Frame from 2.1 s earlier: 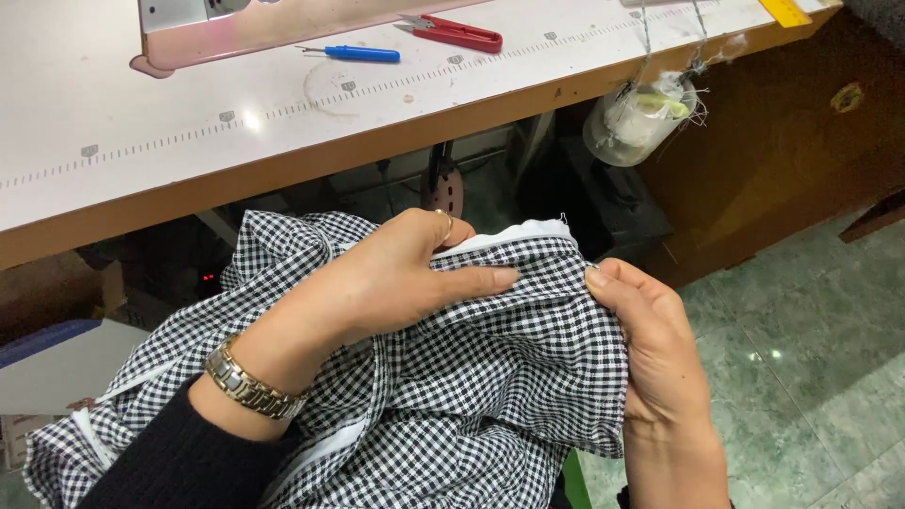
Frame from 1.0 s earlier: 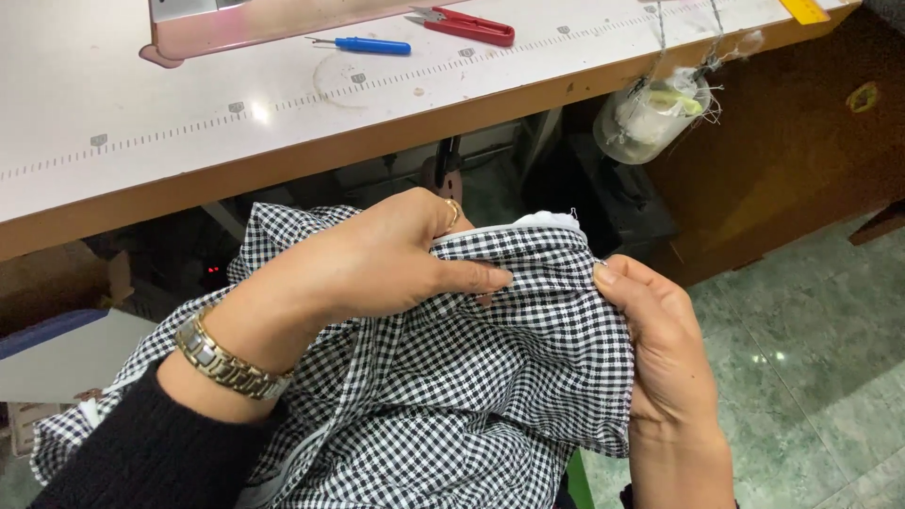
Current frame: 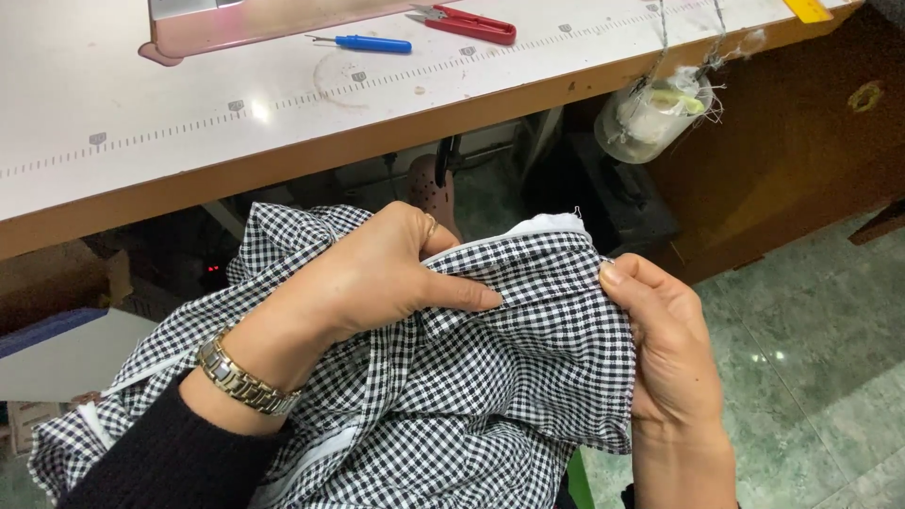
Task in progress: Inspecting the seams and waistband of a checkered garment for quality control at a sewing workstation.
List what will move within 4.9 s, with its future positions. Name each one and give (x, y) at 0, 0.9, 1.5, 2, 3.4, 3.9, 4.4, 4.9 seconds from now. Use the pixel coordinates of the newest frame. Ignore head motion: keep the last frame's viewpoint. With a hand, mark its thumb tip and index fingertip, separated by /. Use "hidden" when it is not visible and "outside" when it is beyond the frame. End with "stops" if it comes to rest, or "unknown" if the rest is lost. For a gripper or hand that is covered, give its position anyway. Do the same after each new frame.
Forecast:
black-and-white checkered garment: (413, 370) (407, 374) (408, 380) (398, 395) (361, 387) (371, 368) (383, 374) (346, 381)
left hand: (500, 304)/(485, 308) (484, 313)/(476, 322) (484, 323)/(445, 335) (498, 338)/(465, 343) (211, 428)/(222, 433) (366, 405)/(396, 390) (333, 393)/(355, 375) (246, 419)/(261, 391)
right hand: (602, 270)/(608, 294) (585, 284)/(584, 295) (562, 300)/(559, 305) (518, 347)/(482, 228) (653, 370)/(637, 332) (640, 383)/(624, 346) (663, 392)/(643, 345) (658, 377)/(637, 321)

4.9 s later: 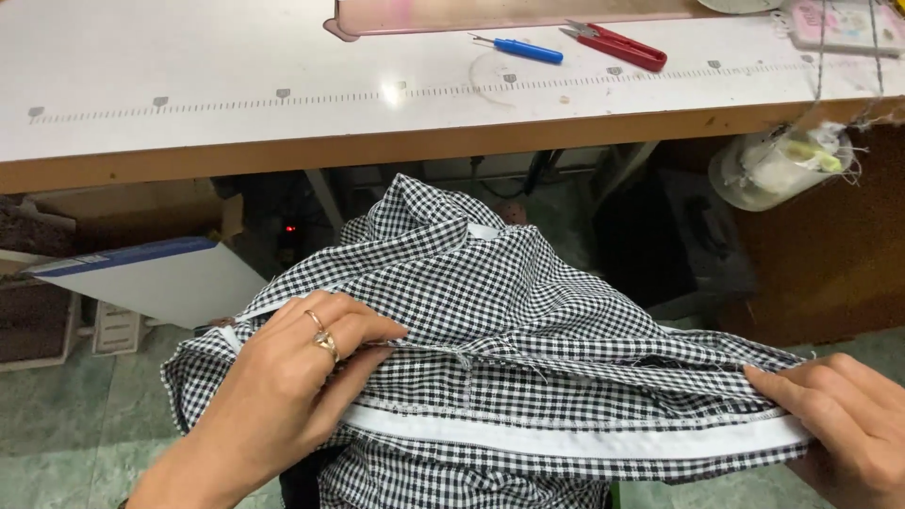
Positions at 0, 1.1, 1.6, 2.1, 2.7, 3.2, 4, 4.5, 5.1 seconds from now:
black-and-white checkered garment: (460, 346) (481, 323) (474, 311) (462, 320) (459, 327) (464, 325) (474, 322) (472, 322) (453, 311)
left hand: (383, 353)/(400, 333) (612, 350)/(602, 374) (584, 365)/(573, 380) (553, 359)/(587, 379) (536, 359)/(584, 397) (600, 367)/(634, 383) (616, 407)/(646, 402) (623, 389)/(637, 388) (586, 387)/(555, 376)
right hand: (766, 426)/(751, 365) (802, 426)/(769, 398) (803, 450)/(770, 398) (782, 444)/(769, 395) (782, 435)/(761, 391) (775, 440)/(763, 390) (786, 430)/(764, 389) stops

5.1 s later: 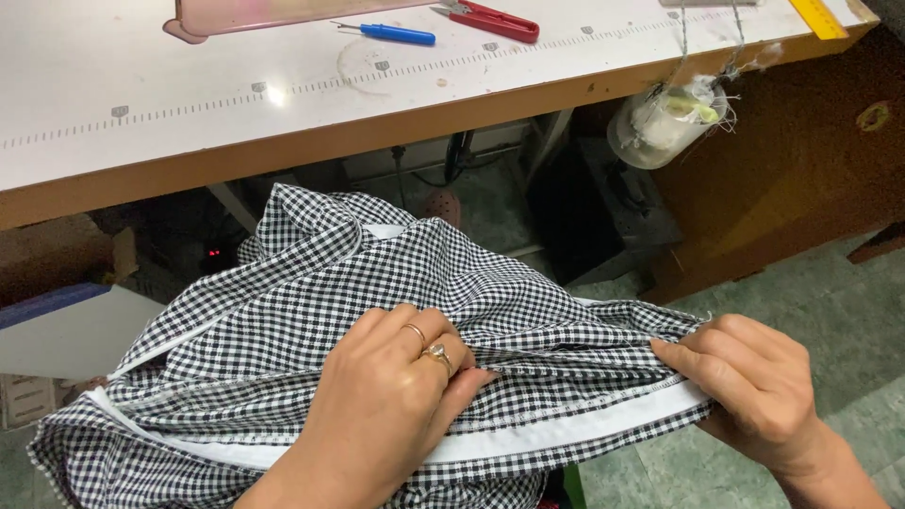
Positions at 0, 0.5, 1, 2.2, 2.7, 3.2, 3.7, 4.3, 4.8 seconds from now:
black-and-white checkered garment: (346, 325) (339, 326) (338, 325) (339, 312) (318, 332) (332, 322) stops
left hand: (493, 374)/(462, 370) (485, 376)/(467, 360) (492, 384)/(456, 368) (473, 359)/(465, 351) (461, 355)/(446, 365) (396, 413)/(405, 370) (409, 394)/(402, 375) (404, 393)/(408, 369) (409, 389)/(411, 374)
right hand: (672, 380)/(660, 344) (669, 382)/(663, 343) (676, 386)/(662, 343) (672, 386)/(658, 342) (491, 422)/(466, 351) (447, 383)/(445, 377) (435, 386)/(459, 391) (433, 382)/(456, 385) (435, 383)/(447, 383)

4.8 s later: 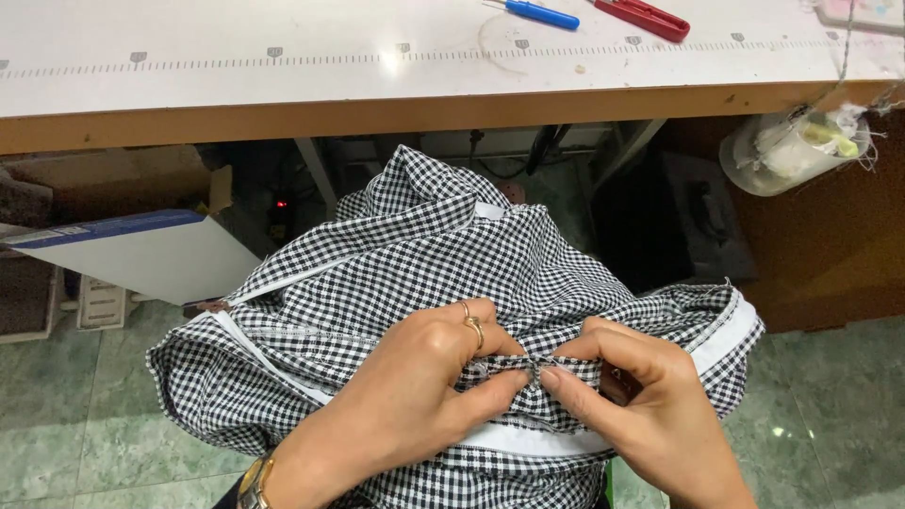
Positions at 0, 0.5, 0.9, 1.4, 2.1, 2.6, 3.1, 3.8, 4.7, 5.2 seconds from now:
black-and-white checkered garment: (445, 294) (442, 295) (458, 315) (458, 314) (446, 331) (452, 340) (457, 340) (442, 345) (452, 339) (447, 332)
left hand: (526, 376)/(523, 361) (524, 384)/(507, 365) (466, 364)/(463, 373) (464, 365)/(461, 373) (367, 370)/(356, 337) unknown
right hand: (543, 376)/(553, 379) (544, 377)/(553, 378) (549, 369)/(557, 366) (549, 369)/(558, 365) (561, 379)/(568, 367) (569, 379)/(577, 376) (565, 377)/(571, 378) (574, 388)/(574, 371) (649, 353)/(651, 375) (652, 330)/(646, 350)

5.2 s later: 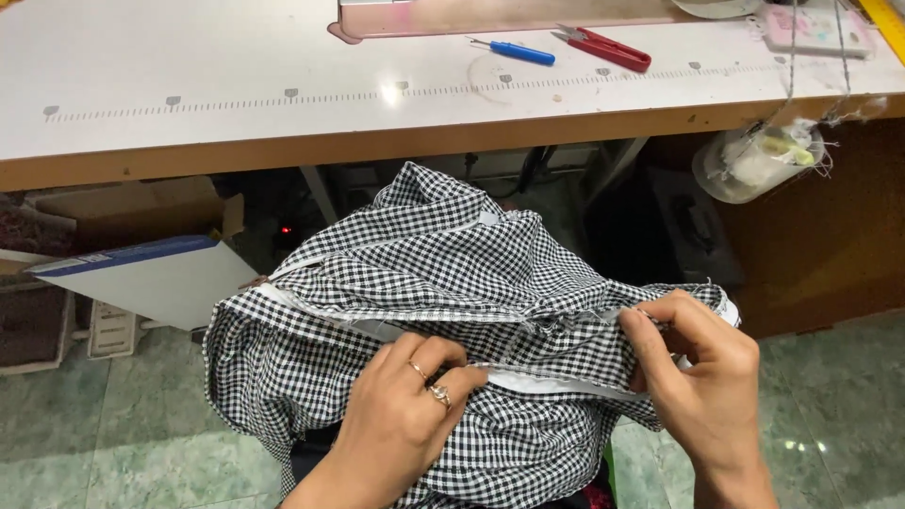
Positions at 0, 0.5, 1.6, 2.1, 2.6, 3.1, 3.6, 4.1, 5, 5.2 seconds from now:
black-and-white checkered garment: (452, 325) (462, 298) (481, 338) (465, 324) (471, 336) (464, 325) (456, 336) (451, 334) (450, 325) (449, 318)
left hand: (466, 384)/(481, 374) (455, 368)/(505, 342) (475, 314)/(441, 350) (477, 368)/(482, 348) (491, 353)/(454, 370) (481, 365)/(494, 349) (453, 466)/(466, 409) (445, 431)/(475, 414) (486, 392)/(495, 376) (501, 380)/(503, 359)
right hand: (628, 314)/(625, 332) (618, 324)/(631, 287) (602, 344)/(608, 362) (603, 360)/(611, 379) (605, 344)/(606, 365) (601, 369)/(604, 377) (610, 363)/(604, 367) (539, 362)/(550, 352) (574, 323)/(557, 327) (576, 318)/(560, 325)

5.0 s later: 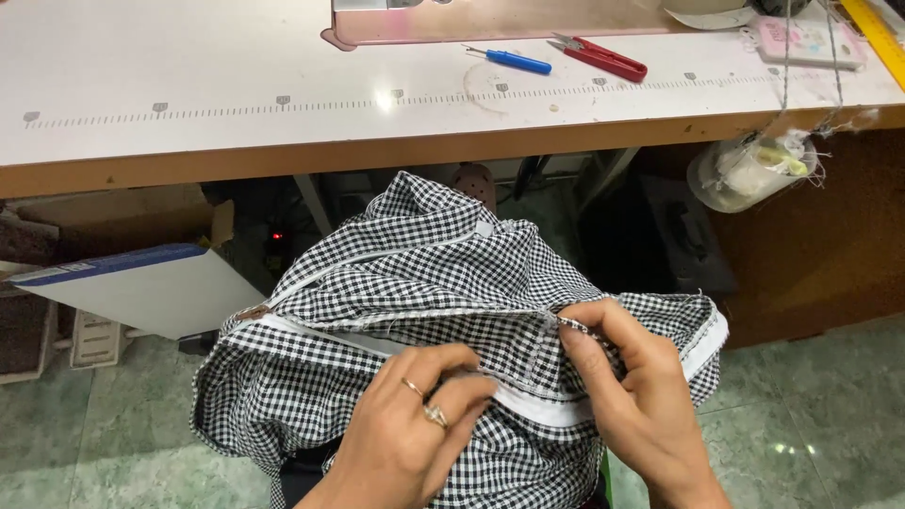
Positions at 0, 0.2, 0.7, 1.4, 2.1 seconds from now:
left hand: (482, 401)/(491, 384) (497, 389)/(499, 367) (488, 393)/(495, 398) (502, 423)/(502, 404) (488, 394)/(498, 402)

